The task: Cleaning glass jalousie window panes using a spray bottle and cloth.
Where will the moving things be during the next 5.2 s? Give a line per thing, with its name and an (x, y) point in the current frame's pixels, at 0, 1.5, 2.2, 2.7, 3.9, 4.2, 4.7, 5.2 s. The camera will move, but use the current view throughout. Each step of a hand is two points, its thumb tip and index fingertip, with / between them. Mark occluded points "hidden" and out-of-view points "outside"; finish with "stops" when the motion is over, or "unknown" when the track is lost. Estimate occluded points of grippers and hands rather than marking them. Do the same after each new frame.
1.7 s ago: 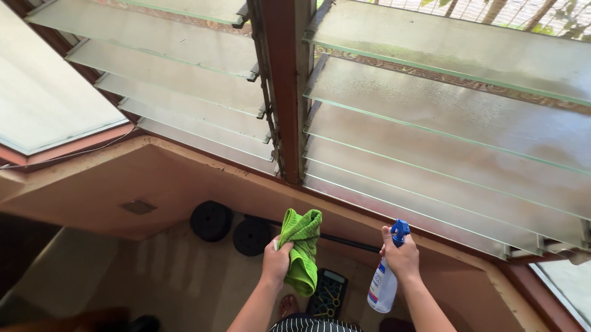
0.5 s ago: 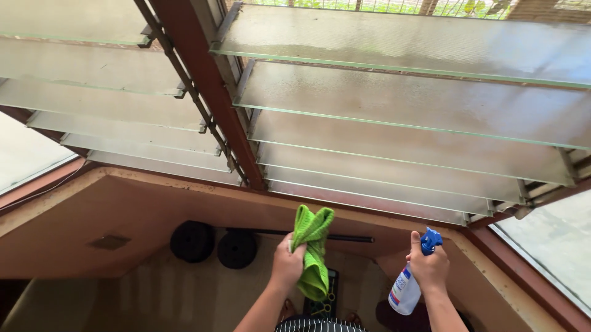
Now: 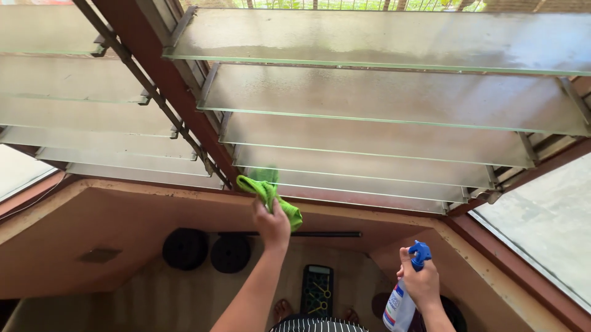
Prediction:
green cleaning cloth: (272, 198) (428, 198) (271, 223) (284, 198) (417, 222) (436, 226) (381, 221) (320, 208)
spray bottle with blue trigger: (405, 292) outside (395, 301) (394, 304) outside outside (442, 318) (402, 302)
left hand: (273, 199)/(265, 196) (439, 215)/(441, 209) (251, 221)/(259, 214) (265, 195)/(276, 186) (399, 202)/(414, 206) (416, 206)/(434, 208) (359, 208)/(376, 205) (301, 196)/(315, 191)
right hand: (402, 249)/(403, 261) (442, 295)/(440, 300) (382, 267)/(384, 271) (378, 278)/(383, 282) (447, 306)/(447, 310) (462, 315)/(463, 319) (430, 287)/(431, 290) (389, 273)/(391, 276)

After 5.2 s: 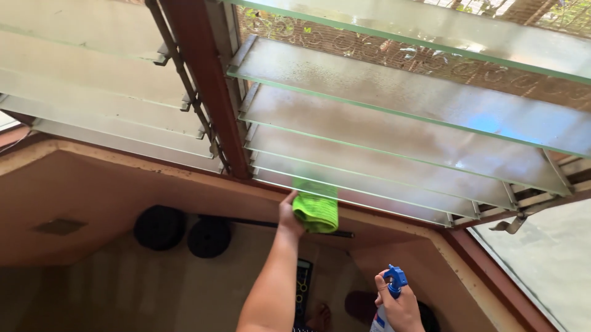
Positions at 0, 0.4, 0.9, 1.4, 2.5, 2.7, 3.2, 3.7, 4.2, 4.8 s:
green cleaning cloth: (316, 204) (299, 194) (380, 219) (375, 217) (364, 221) (333, 236) (301, 182) (387, 198) (315, 174) (383, 267)
spray bottle with blue trigger: (388, 306) (403, 314) (490, 282) (497, 274) (487, 263) (486, 262) (483, 263) (490, 263) (486, 262) (486, 264)
left hand: (297, 189)/(312, 187) (277, 179)/(291, 175) (365, 196)/(379, 201) (358, 197)/(373, 198) (348, 203)/(364, 205) (316, 226)/(328, 224) (325, 192)/(320, 184) (387, 217)/(385, 204) (332, 190)/(324, 180) (370, 251)/(376, 252)
right hand: (379, 277)/(379, 280) (390, 285)/(393, 290) (500, 245)/(508, 242) (501, 235)/(513, 232) (498, 227)/(494, 245) (497, 225)/(494, 242) (496, 226)/(494, 241) (502, 224)/(500, 237) (498, 223)/(496, 238) (495, 225)/(492, 240)

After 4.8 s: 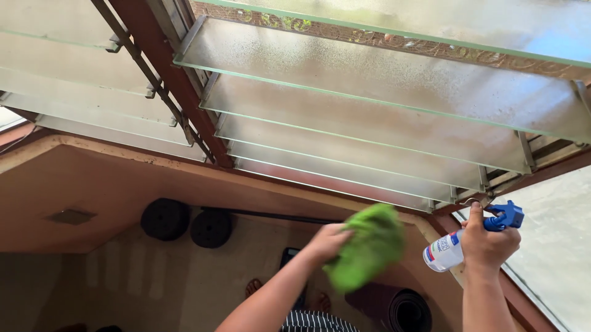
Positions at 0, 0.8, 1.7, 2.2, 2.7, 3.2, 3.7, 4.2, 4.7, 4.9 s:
green cleaning cloth: (366, 247) (332, 197) (372, 230) (369, 230) (410, 190) (380, 178) (262, 142) (231, 210) (244, 140) (250, 129)
spray bottle with blue trigger: (465, 242) (457, 242) (397, 271) (422, 278) (426, 286) (421, 280) (351, 264) (348, 268) (325, 255) (329, 257)
left hand: (353, 231)/(360, 233) (315, 178)/(332, 181) (370, 212)/(379, 217) (363, 219)/(367, 218) (422, 206)/(426, 194) (375, 196)/(371, 188) (258, 163)/(258, 159) (222, 197)/(230, 195) (265, 153)/(258, 150) (271, 144)/(265, 132)
right hand: (475, 203)/(473, 218) (465, 202)/(467, 214) (390, 225)/(397, 244) (423, 231)/(426, 250) (426, 242)/(430, 247) (418, 241)/(419, 244) (348, 223)/(349, 225) (346, 234)/(348, 233) (317, 226)/(319, 223) (318, 226)/(320, 223)

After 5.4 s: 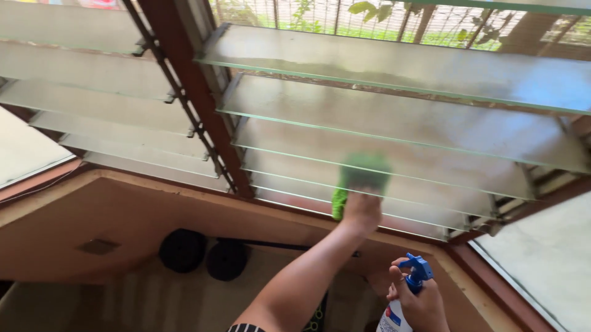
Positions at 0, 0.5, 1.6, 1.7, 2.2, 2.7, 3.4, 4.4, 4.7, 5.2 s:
green cleaning cloth: (360, 180) (437, 200) (243, 160) (242, 162) (256, 165) (182, 217) (286, 147) (407, 183) (317, 186) (216, 152)
spray bottle with blue trigger: (403, 303) (451, 324) (362, 282) (360, 280) (343, 262) (379, 275) (365, 277) (449, 301) (418, 284) (360, 267)
left hand: (374, 199)/(377, 187) (445, 230)/(445, 225) (274, 181)/(260, 158) (266, 184)/(256, 163) (279, 185)/(273, 169) (213, 221)/(190, 210) (310, 166)/(304, 153) (409, 203)/(417, 186) (323, 216)/(326, 192) (229, 166)/(214, 138)
right hand: (393, 270)/(394, 265) (447, 290)/(446, 286) (353, 254)/(354, 247) (350, 251)/(352, 246) (332, 225)/(336, 221) (367, 255)/(370, 249) (351, 258)/(353, 249) (425, 280)/(428, 287) (407, 273)/(409, 278) (346, 251)/(348, 246)

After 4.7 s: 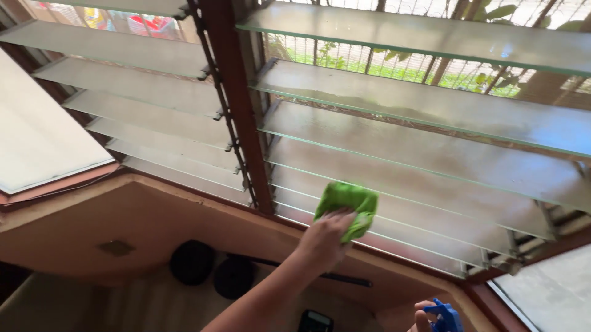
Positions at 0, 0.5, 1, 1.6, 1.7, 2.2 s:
green cleaning cloth: (347, 207) (264, 166) (366, 164) (520, 210) (515, 219) (257, 154)
spray bottle with blue trigger: (440, 322) (383, 294) (387, 295) outside outside (414, 284)
left hand: (350, 237)/(356, 214) (273, 179)/(264, 153) (381, 190)/(383, 170) (536, 249)/(532, 237) (524, 254)/(532, 239) (269, 170)/(263, 150)
right hand: (430, 309)/(431, 314) (370, 275)/(371, 271) (377, 276)/(376, 269) (444, 327)/(443, 323) (443, 320)/(450, 321) (389, 277)/(394, 271)

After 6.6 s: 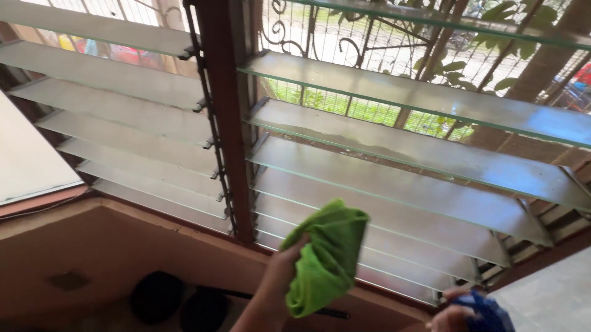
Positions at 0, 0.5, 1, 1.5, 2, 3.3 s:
green cleaning cloth: (326, 257) (207, 257) (208, 242) (212, 167) (201, 163) (281, 129)
spray bottle with blue trigger: hidden (393, 214) (365, 211) (385, 209) (465, 227) outside
left hand: (304, 234)/(319, 233) (176, 249)/(195, 232) (181, 236)/(199, 220) (208, 167)/(214, 149) (205, 175)/(202, 149) (311, 112)/(288, 117)

